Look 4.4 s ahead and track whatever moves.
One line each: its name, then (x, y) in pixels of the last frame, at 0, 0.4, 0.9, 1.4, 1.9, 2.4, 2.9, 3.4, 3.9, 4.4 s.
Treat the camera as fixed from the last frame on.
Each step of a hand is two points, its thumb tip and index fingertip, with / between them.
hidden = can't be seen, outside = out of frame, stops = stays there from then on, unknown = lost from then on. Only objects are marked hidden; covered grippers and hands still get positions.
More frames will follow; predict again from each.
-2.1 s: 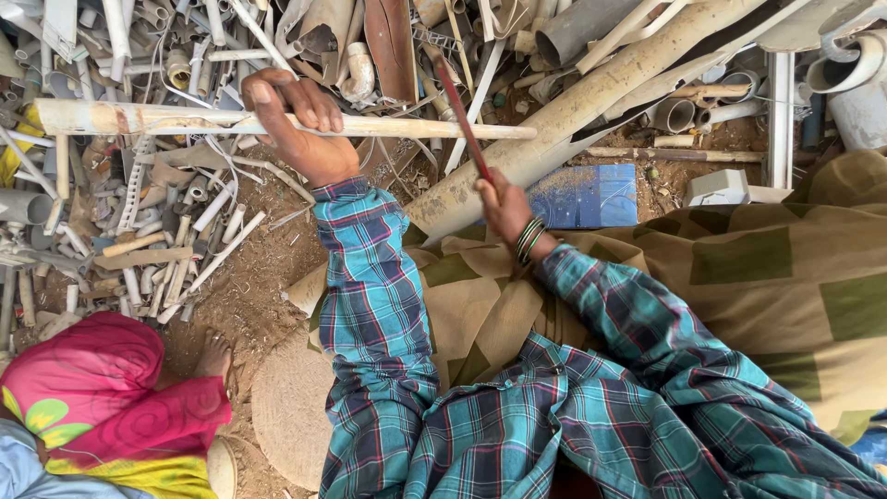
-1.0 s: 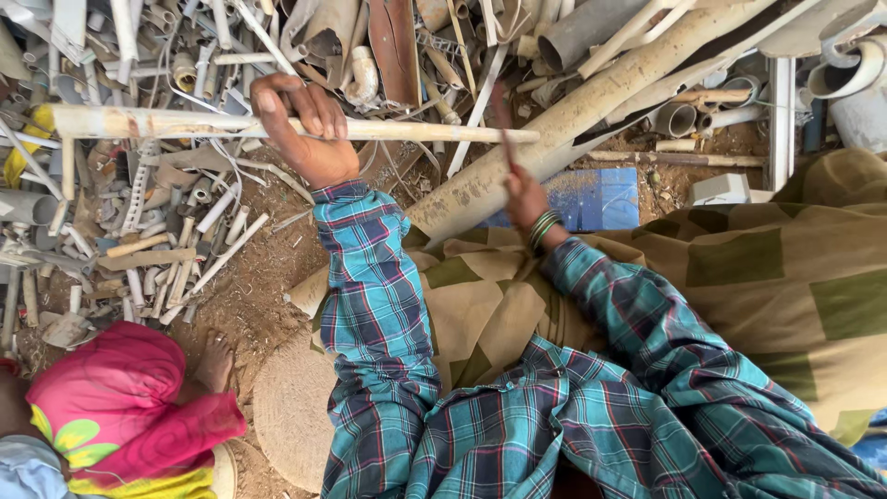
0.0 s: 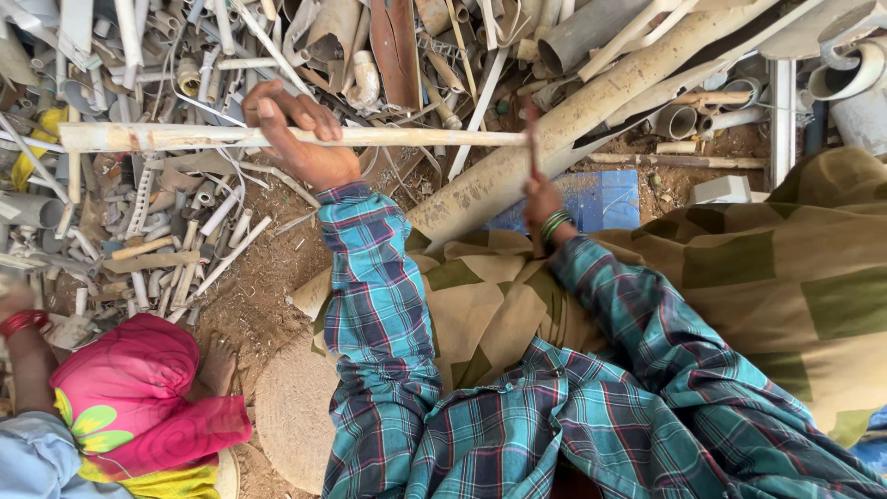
thin reddish knife blade: (534, 152) (509, 140) (517, 133) (530, 143) (536, 141) (535, 148) (513, 139) (496, 140) (484, 137) (464, 135)
left hand: (261, 104)/(278, 91) (277, 103)/(303, 95) (271, 112)/(299, 96) (269, 109)/(297, 94) (264, 103)/(296, 90) (287, 109)/(313, 94) (266, 98)/(297, 85) (271, 95)/(299, 85) (265, 97)/(292, 86) (282, 103)/(308, 93)
right hand: (521, 174)/(519, 179) (513, 183)/(511, 174) (518, 176)/(515, 176) (525, 171)/(524, 167) (525, 170)/(523, 176) (528, 176)/(529, 173) (511, 186)/(515, 182) (498, 189)/(503, 179) (494, 195)/(497, 184) (483, 202)/(491, 194)

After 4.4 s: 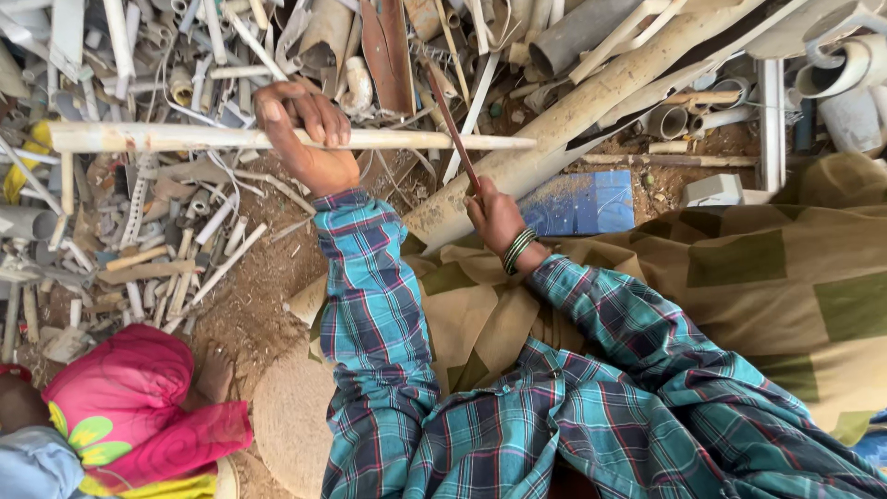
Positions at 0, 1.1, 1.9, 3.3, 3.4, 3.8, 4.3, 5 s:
long tapered white plastic pipe piece: (292, 139) (298, 145) (293, 144) (283, 142) (285, 138) (282, 153) (275, 139) (273, 141)
thin reddish knife blade: (456, 139) (515, 133) (463, 126) (515, 140) (479, 127) (496, 138) (481, 133) (521, 148)
left hand: (272, 109)/(298, 99) (283, 131)/(320, 115) (304, 133)/(332, 117) (297, 123)/(326, 106) (300, 122)/(327, 106) (308, 136)/(333, 120) (255, 104)/(289, 94) (241, 103)/(275, 90)
right hand: (476, 206)/(483, 198) (511, 177)/(516, 170) (483, 194)/(487, 184) (509, 187)/(513, 181) (493, 195)/(496, 185) (497, 195)/(502, 187) (493, 197)/(498, 190) (513, 188)/(520, 178)

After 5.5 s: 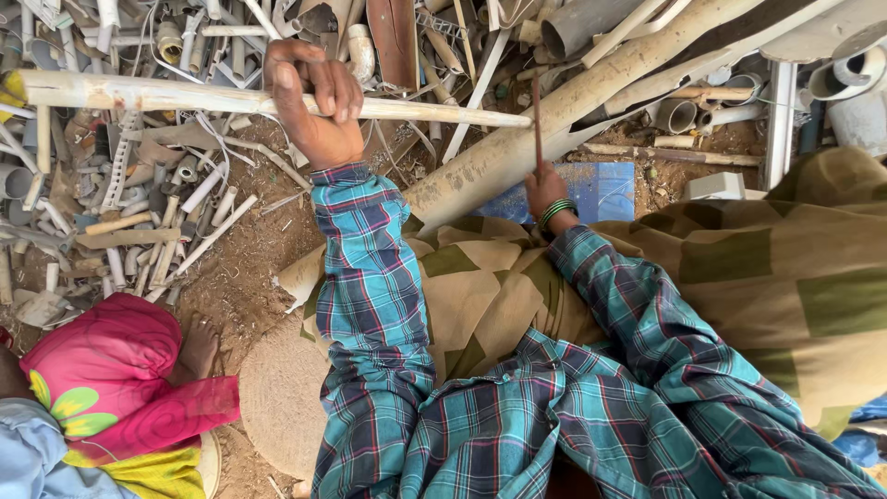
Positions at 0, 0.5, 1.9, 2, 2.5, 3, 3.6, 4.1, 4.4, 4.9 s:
long tapered white plastic pipe piece: (280, 103) (285, 99) (262, 114) (265, 117) (258, 119) (260, 122) (259, 117) (258, 119) (252, 115) (272, 113)
thin reddish knife blade: (538, 132) (539, 133) (492, 119) (502, 129) (519, 130) (519, 131) (532, 134) (500, 134) (517, 135) (534, 148)
left hand: (284, 71)/(314, 62) (279, 64)/(309, 56) (288, 84)/(314, 77) (295, 90)/(317, 82) (251, 95)/(274, 90) (240, 85)/(258, 81) (230, 81)/(254, 76) (209, 72)/(238, 67) (207, 70)/(234, 65) (241, 70)/(268, 69)
right hand: (521, 167)/(528, 162) (521, 172)/(528, 164) (501, 170)/(508, 158) (507, 170)/(512, 164) (512, 170)/(517, 174) (522, 168)/(523, 166) (520, 172)/(521, 180) (502, 173)/(504, 168) (509, 176)/(509, 180) (525, 180)/(521, 189)

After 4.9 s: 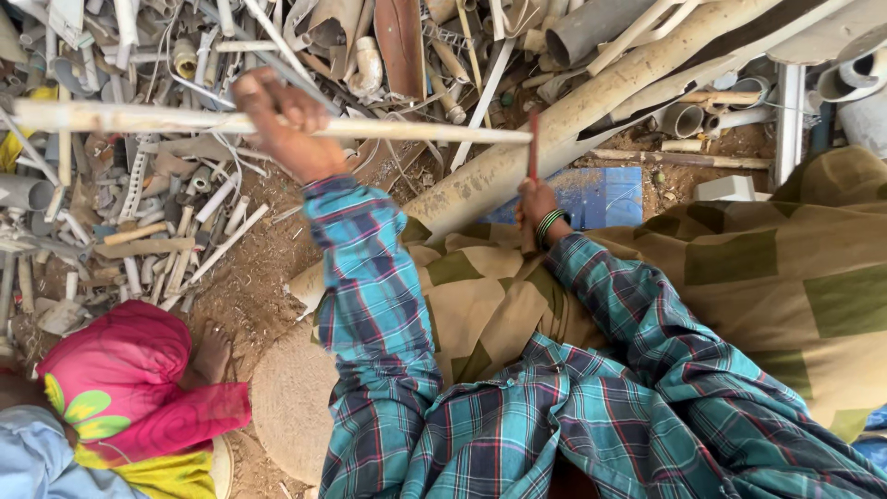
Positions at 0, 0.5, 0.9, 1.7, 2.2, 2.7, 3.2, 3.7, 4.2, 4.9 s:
long tapered white plastic pipe piece: (274, 125) (302, 124) (302, 117) stops
thin reddish knife blade: (534, 152) (503, 139) (524, 133) (533, 139) (542, 139) (543, 139) (534, 141) (516, 129) (505, 130) (508, 137)
left hand: (244, 85)/(270, 83) (298, 81)/(318, 80) (294, 79)/(314, 79) (289, 85)/(312, 82) (291, 81)/(314, 81) (294, 83)/(317, 81) (299, 85)/(320, 82) (291, 81)/(311, 77) (300, 84)/(322, 82) (291, 82)/(313, 80)
right hand: (525, 184)/(521, 194) (501, 179)/(499, 166) (510, 178)/(517, 167) (519, 178)/(524, 170) (522, 176)/(527, 168) (524, 176)/(530, 168) (519, 179)/(524, 168) (511, 182)/(516, 171) stops

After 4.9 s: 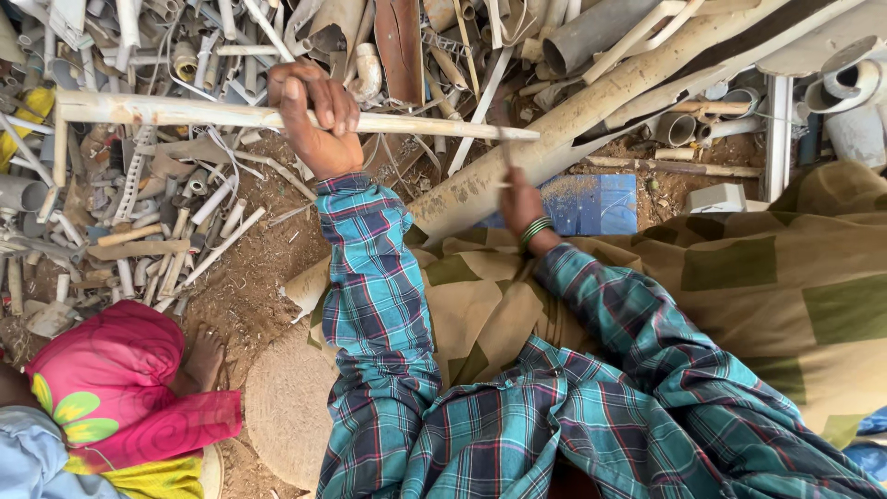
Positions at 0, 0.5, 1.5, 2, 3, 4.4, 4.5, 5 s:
long tapered white plastic pipe piece: (297, 119) (301, 117) (299, 115) (297, 114) (298, 115) (265, 109) (260, 113) (305, 133)
thin reddish knife blade: (506, 141) (531, 144) (530, 146) (513, 139) (479, 136) (492, 127) (505, 134) (490, 123)
left hand: (292, 81)/(315, 80) (295, 79)/(315, 79) (297, 79)/(316, 77) (293, 81)/(314, 78) (288, 79)/(311, 77) (278, 72)/(307, 75) (259, 71)/(289, 70) (283, 88)/(306, 83)
right hand: (508, 187)/(508, 178) (517, 186)/(523, 175) (512, 188)/(518, 177) (508, 191)/(512, 179) (486, 198)/(491, 185) (492, 193)/(499, 174) (496, 194)/(508, 168) (491, 187)/(497, 176)

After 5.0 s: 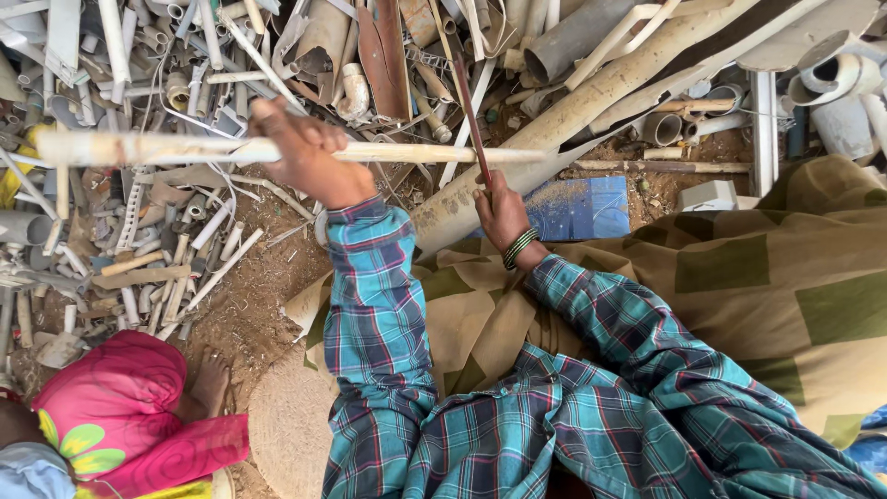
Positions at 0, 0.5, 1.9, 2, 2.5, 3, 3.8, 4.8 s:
thin reddish knife blade: (474, 132) (524, 145) (521, 144) (525, 151) (521, 155) (513, 156) (478, 146) (533, 162)
left hand: (268, 109)/(291, 103) (263, 104)/(278, 100) (254, 103)/(258, 104) (264, 103)/(267, 104) (261, 100)/(257, 100) (260, 103)/(257, 102) (249, 111)/(252, 109) (264, 103)/(265, 105)
right hand: (479, 194)/(484, 183) (514, 188)/(518, 182) (510, 193)/(513, 188) (508, 197)/(514, 192) (504, 194)/(507, 190) (500, 200)/(501, 197) (484, 203)/(491, 194) (513, 201)/(513, 197)

